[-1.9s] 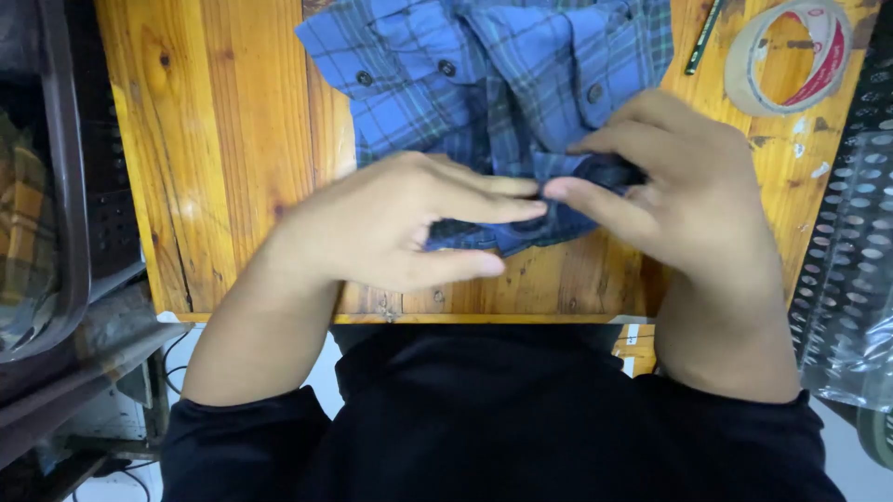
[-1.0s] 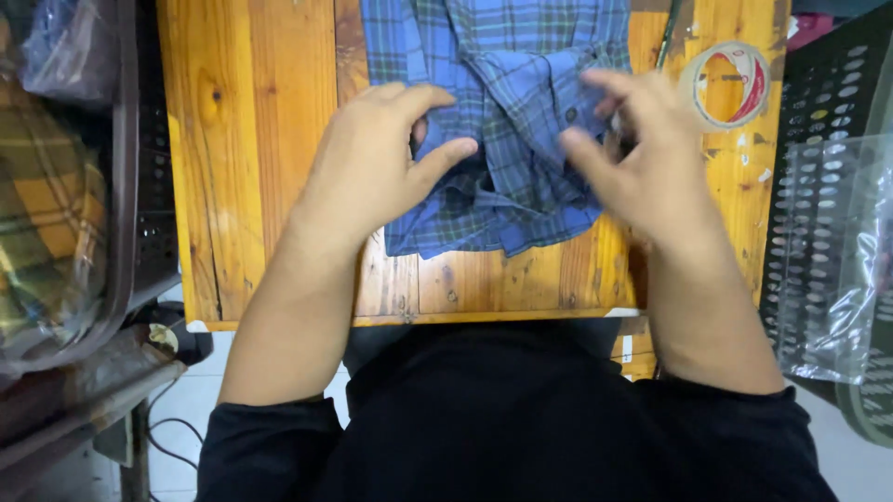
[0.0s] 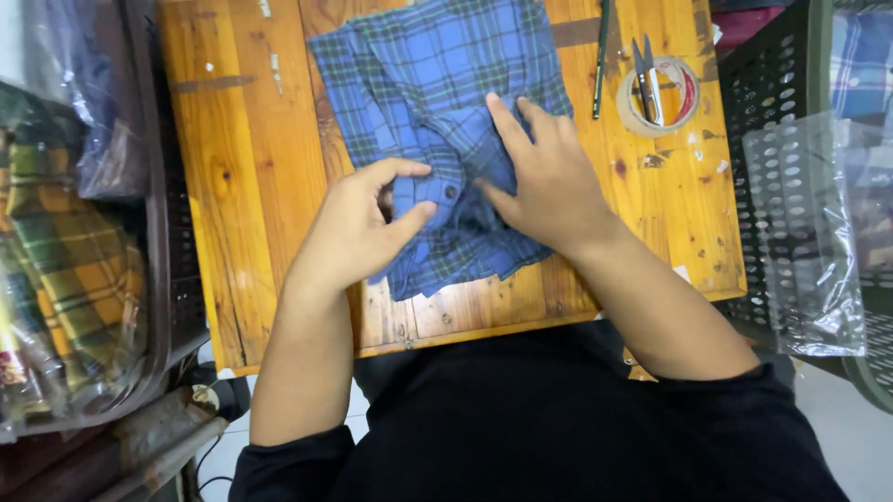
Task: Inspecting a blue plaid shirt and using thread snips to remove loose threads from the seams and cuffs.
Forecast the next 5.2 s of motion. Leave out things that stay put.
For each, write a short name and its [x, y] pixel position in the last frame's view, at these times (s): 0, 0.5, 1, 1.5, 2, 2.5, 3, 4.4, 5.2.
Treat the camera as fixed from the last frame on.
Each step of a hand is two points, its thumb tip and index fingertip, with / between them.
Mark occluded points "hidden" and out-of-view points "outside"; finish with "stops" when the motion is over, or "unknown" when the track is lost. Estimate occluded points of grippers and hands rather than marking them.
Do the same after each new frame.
blue plaid shirt: [444, 142] [451, 150] [446, 155] [456, 186] [446, 165] [431, 164] [464, 152] [451, 105] [440, 116]
left hand: [432, 207]/[432, 174] [385, 109]/[355, 111] [398, 127]/[390, 110] [416, 256]/[430, 217] [424, 175]/[427, 152] [368, 174]/[349, 137] [340, 161]/[308, 105] [456, 143]/[468, 127] [483, 144]/[488, 146]
right hand: [478, 183]/[495, 100] [511, 128]/[553, 64] [488, 109]/[486, 88] [511, 142]/[497, 152] [482, 129]/[477, 91] [450, 300]/[462, 219] [753, 87]/[717, 77] [514, 133]/[509, 90] [485, 168]/[523, 147]

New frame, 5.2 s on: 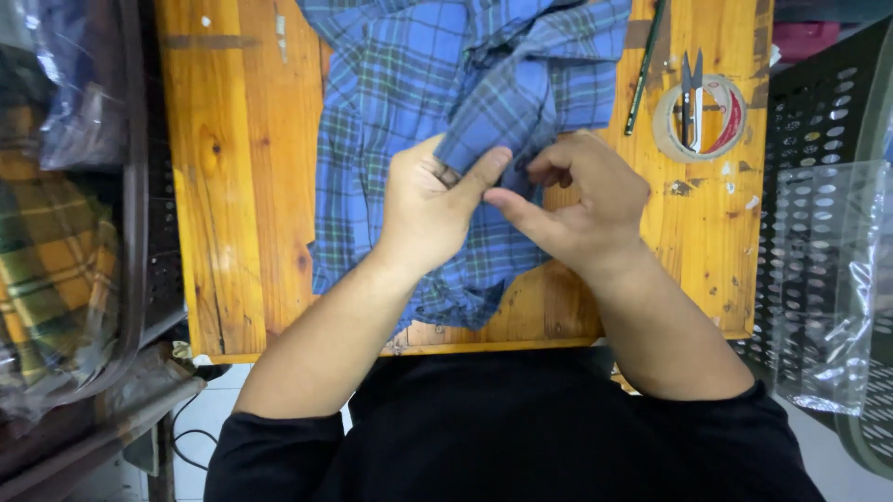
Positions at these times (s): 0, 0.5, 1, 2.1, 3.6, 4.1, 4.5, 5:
blue plaid shirt: [446, 123] [444, 133] [450, 136] [452, 135] [451, 133] [443, 134] [447, 136] [452, 145]
left hand: [491, 157]/[496, 160] [517, 162]/[500, 178] [508, 161]/[500, 191] [513, 161]/[502, 187] [492, 142]/[493, 135] [484, 139]/[487, 127] [499, 146]/[507, 121] [498, 168]/[515, 156]
right hand: [490, 190]/[535, 170] [520, 164]/[516, 186] [524, 177]/[527, 207] [532, 149]/[546, 203] [518, 152]/[525, 146] [498, 159]/[512, 146] [524, 162]/[524, 155] [533, 180]/[531, 178]

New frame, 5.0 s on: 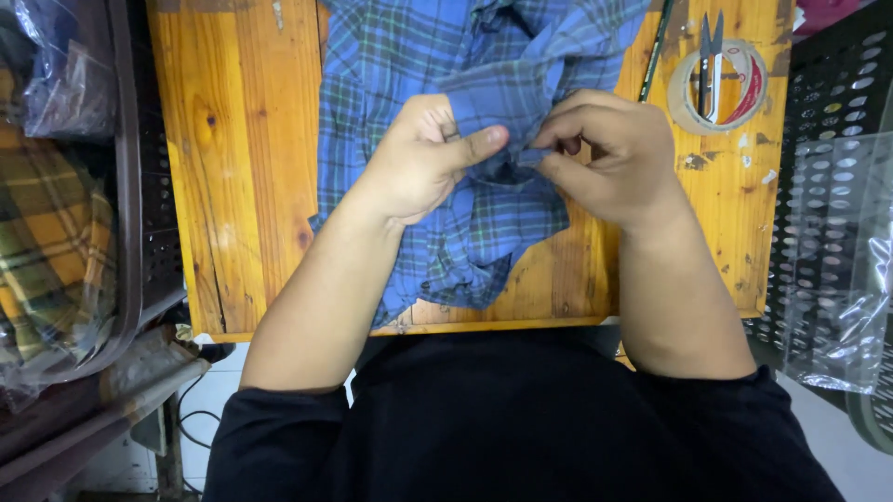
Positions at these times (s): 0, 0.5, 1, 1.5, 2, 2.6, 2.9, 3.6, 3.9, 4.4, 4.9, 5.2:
blue plaid shirt: [458, 112] [471, 124] [458, 122] [462, 127] [473, 112] [463, 123] [467, 122] [469, 121] [473, 123] [469, 121] [468, 117] [470, 130]
black thread snips: [710, 67] [710, 67] [710, 67] [710, 67] [710, 67] [710, 67] [710, 67] [710, 67] [710, 67] [720, 46] [719, 34] [741, 42]
left hand: [506, 133]/[524, 121] [466, 93]/[440, 131] [394, 73]/[396, 40] [432, 87]/[421, 49] [531, 182]/[501, 72] [532, 172]/[510, 91] [502, 140]/[483, 77] [508, 126]/[471, 56] [463, 83]/[444, 53] [454, 82]/[439, 41] [411, 106]/[460, 54] [470, 99]/[463, 60]
right hand: [542, 150]/[540, 147] [588, 107]/[629, 97] [527, 151]/[546, 139] [564, 85]/[614, 44] [587, 134]/[582, 100] [551, 168]/[570, 143] [556, 170]/[609, 121] [547, 176]/[575, 132] [779, 23]/[793, 62] [708, 68]/[730, 52] [717, 43]/[746, 26] [721, 40]/[723, 41]

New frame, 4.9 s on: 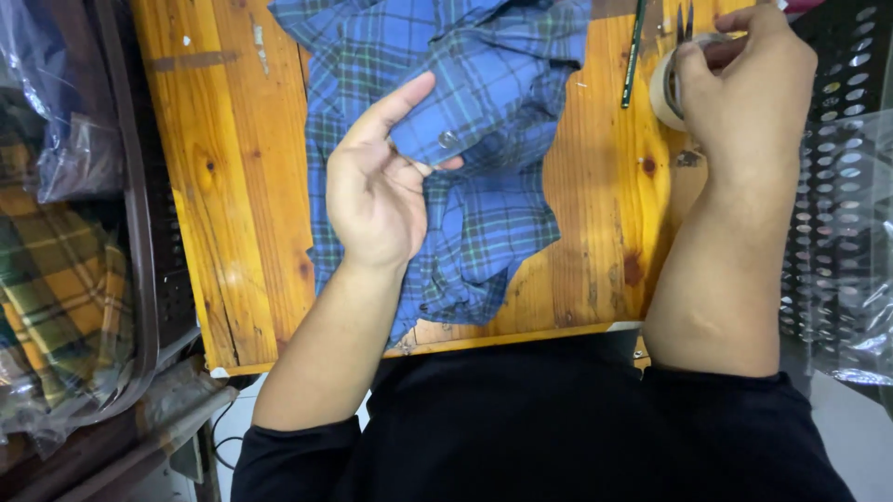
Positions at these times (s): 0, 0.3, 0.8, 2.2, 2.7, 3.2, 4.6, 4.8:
blue plaid shirt: [440, 146] [444, 159] [418, 141] [420, 150] [418, 153] [418, 154] [415, 138] [414, 141]
black thread snips: [687, 36] [710, 42] [568, 112] [522, 177] [518, 175] [518, 175] [542, 164] [540, 152]
left hand: [381, 143]/[426, 87] [440, 129]/[428, 93] [442, 134]/[417, 89] [478, 162]/[432, 117] [480, 162]/[434, 116] [481, 161]/[433, 113] [462, 155]/[437, 105] [431, 141]/[419, 90]
right hand: [691, 43]/[718, 23] [696, 39]/[698, 39] [590, 118]/[570, 110] [504, 180]/[525, 156] [504, 180]/[524, 156] [504, 177]/[524, 154] [517, 141]/[523, 108] [509, 143]/[515, 123]

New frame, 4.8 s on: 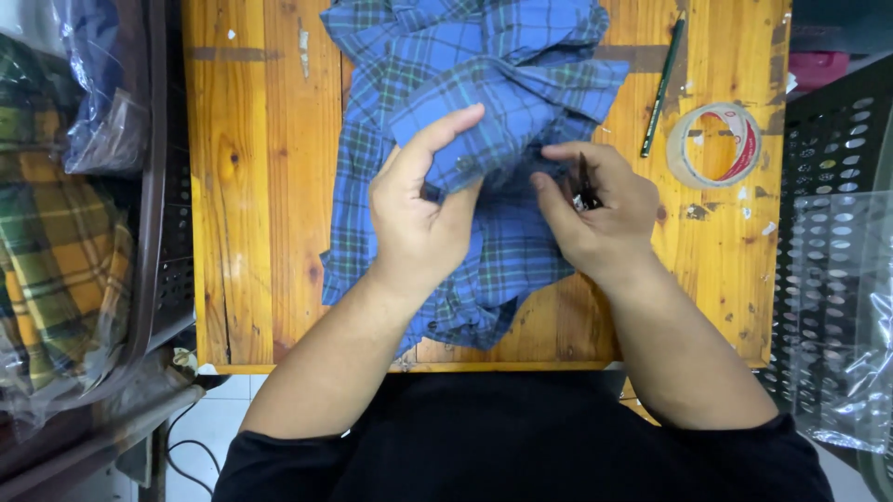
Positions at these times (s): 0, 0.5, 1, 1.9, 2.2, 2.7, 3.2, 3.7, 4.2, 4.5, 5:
blue plaid shirt: [460, 160] [470, 167] [464, 170] [463, 183] [464, 184] [460, 179] [458, 184] [461, 182] [474, 188] stops
black thread snips: [585, 187] [587, 168] [593, 162] [603, 151] [584, 160] [584, 159] [600, 158] [617, 173] [640, 192] [628, 196] [609, 191]
left hand: [475, 162]/[475, 114] [474, 151]/[489, 117] [447, 129]/[450, 130] [409, 114]/[441, 141] [406, 127]/[450, 113] [496, 211]/[445, 84] [485, 218]/[455, 82] [495, 198]/[482, 105] [517, 238]/[481, 87] [512, 202]/[495, 94] [527, 218]/[498, 113]
right hand: [541, 174]/[550, 156] [543, 156]/[581, 127] [585, 148]/[588, 149] [558, 163]/[577, 151] [552, 181]/[566, 161] [552, 178]/[561, 157] [558, 184]/[570, 149] [533, 223]/[543, 158] [588, 189]/[592, 163] [581, 195]/[572, 186] [567, 178]/[547, 173]

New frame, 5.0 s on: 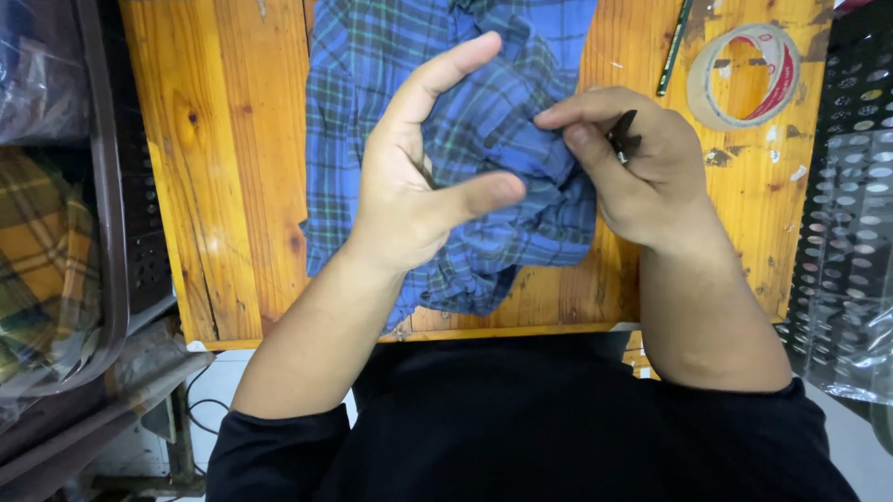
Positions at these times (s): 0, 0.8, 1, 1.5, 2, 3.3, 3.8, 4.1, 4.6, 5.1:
blue plaid shirt: [458, 137] [442, 134] [441, 118] [442, 122] [440, 110] stops
black thread snips: [624, 139] [636, 197] [637, 191] [631, 194] [629, 186] [584, 190] [578, 191] [570, 192] stops
left hand: [524, 179]/[486, 45] [530, 178]/[512, 118] [527, 184]/[518, 160] [536, 191]/[520, 169] [527, 180]/[513, 169] [510, 167]/[507, 157] [516, 181]/[521, 174] [516, 182]/[516, 178] stops
right hand: [573, 125]/[548, 121] [542, 191]/[556, 165] [531, 201]/[551, 166] [545, 178]/[558, 169] [541, 165]/[554, 162] [550, 202]/[565, 156] [542, 197]/[560, 164] [536, 198]/[550, 164] [530, 202]/[543, 164] [531, 201]/[542, 169]

